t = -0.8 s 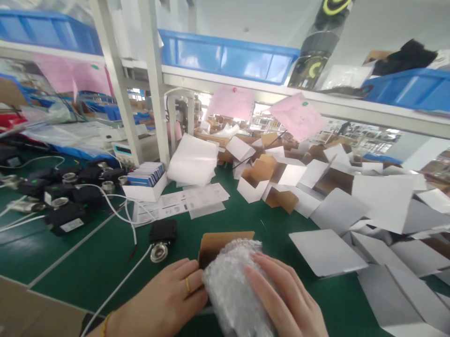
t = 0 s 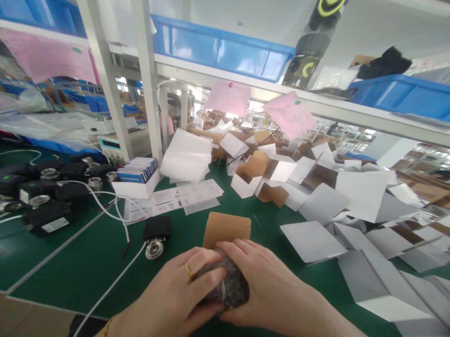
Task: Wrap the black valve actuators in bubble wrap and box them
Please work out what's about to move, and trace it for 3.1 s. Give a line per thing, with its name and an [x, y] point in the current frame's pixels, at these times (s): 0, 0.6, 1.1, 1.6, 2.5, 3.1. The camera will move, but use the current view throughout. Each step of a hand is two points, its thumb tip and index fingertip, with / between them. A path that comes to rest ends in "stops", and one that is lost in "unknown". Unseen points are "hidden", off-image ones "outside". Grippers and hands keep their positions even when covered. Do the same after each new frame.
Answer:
bubble-wrapped valve actuator: [225, 283] [234, 274] [220, 278] [224, 284] hidden hidden
small white cardboard box: [225, 257] [228, 258] [225, 272] [226, 280] [222, 293] [221, 285]
left hand: [223, 292]/[229, 278] [236, 289]/[237, 284] [223, 294]/[231, 293] [202, 299]/[205, 274] [195, 289]/[200, 283] [213, 308]/[222, 298]
right hand: [227, 319]/[216, 264] [242, 287]/[242, 293] [228, 302]/[212, 309] [252, 274]/[237, 249] outside/[215, 287] [217, 319]/[215, 283]

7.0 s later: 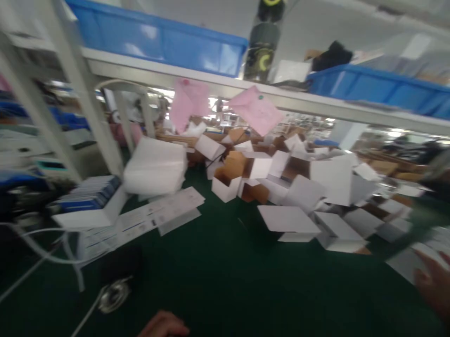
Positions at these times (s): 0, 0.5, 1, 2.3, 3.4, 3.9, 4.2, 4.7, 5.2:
black valve actuator with white cable: [120, 274] [120, 274] [154, 275] [182, 328] [200, 336] [188, 336] [197, 326] [188, 328] outside

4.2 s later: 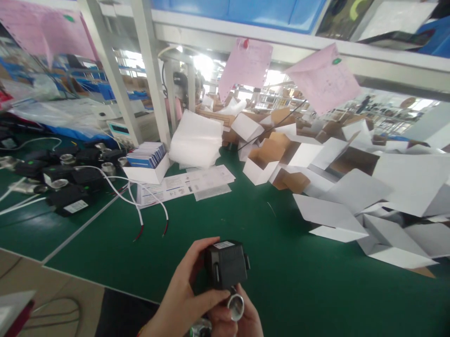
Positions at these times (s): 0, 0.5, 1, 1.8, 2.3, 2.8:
black valve actuator with white cable: [228, 272] [223, 270] [217, 275] [206, 285] [202, 277] [199, 264]
left hand: [219, 293]/[216, 242] [220, 283]/[212, 237] [208, 290]/[211, 239] [208, 305]/[204, 251] [213, 299]/[201, 247] [209, 280]/[196, 241]
right hand: [236, 283]/[217, 299] [236, 277]/[218, 280] [226, 297]/[234, 263] [225, 310]/[219, 265] [222, 317]/[221, 275] [226, 316]/[225, 334]

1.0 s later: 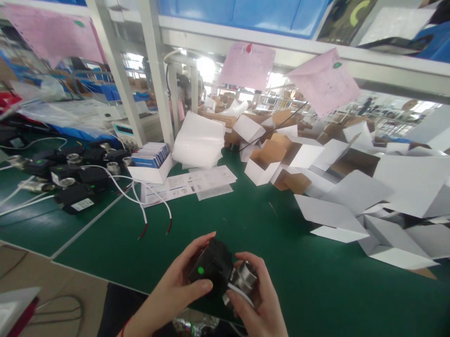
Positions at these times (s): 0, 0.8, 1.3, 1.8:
black valve actuator with white cable: [220, 271] [210, 280] [206, 273] [203, 261]
left hand: [213, 284]/[214, 237] [212, 299]/[208, 247] [217, 293]/[204, 244] [213, 275]/[200, 238]
right hand: [229, 292]/[237, 260] [229, 303]/[222, 262] [225, 311]/[225, 271] [229, 310]/[228, 328]

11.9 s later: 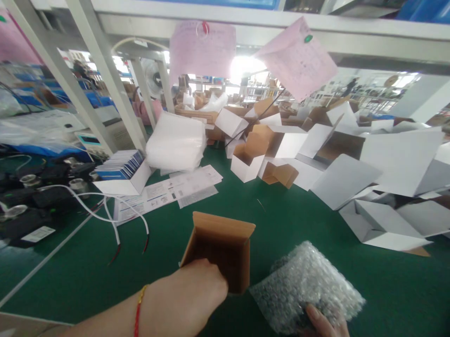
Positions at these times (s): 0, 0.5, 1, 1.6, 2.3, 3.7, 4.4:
black valve actuator with white cable: hidden hidden hidden [207, 275] [223, 268] hidden hidden
bubble wrap pouch: hidden hidden hidden [206, 272] [223, 263] hidden hidden
small white cardboard box: [219, 256] [226, 256] [217, 252] [214, 256] [222, 259] [215, 286] [213, 282]
left hand: [206, 296]/[213, 306] [231, 298]/[239, 292] [215, 288]/[206, 236] [210, 305]/[195, 238] [231, 292]/[221, 271] [169, 287]/[171, 304] [201, 303]/[216, 266]

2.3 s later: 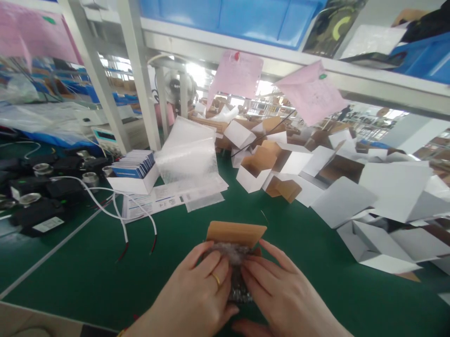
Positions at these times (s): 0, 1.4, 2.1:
small white cardboard box: [233, 264] [229, 289] [227, 285]
left hand: [243, 296]/[233, 276] [189, 285]/[193, 302] [215, 305]/[233, 269]
right hand: [229, 312]/[235, 281] [237, 314]/[225, 281] [226, 308]/[218, 280]

